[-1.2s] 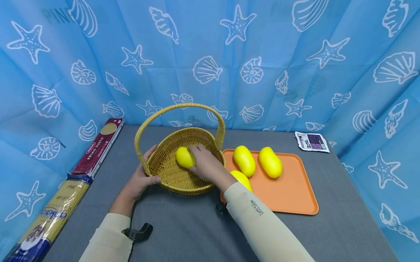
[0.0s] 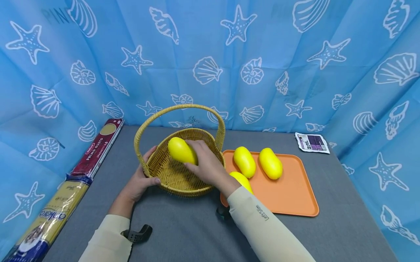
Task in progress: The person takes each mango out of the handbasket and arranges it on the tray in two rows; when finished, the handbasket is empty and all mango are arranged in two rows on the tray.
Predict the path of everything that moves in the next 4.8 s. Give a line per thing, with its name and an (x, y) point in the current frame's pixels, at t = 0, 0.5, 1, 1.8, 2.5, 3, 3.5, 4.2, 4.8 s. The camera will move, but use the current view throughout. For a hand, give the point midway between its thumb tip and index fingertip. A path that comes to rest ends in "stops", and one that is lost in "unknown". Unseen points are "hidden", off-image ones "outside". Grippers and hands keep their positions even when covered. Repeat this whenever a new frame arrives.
yellow mango: (182, 151) (182, 157) (189, 162) (229, 167) (254, 176) (268, 182) (270, 190) stops
right hand: (189, 152) (188, 158) (195, 164) (235, 169) (260, 177) (273, 182) (274, 188) stops

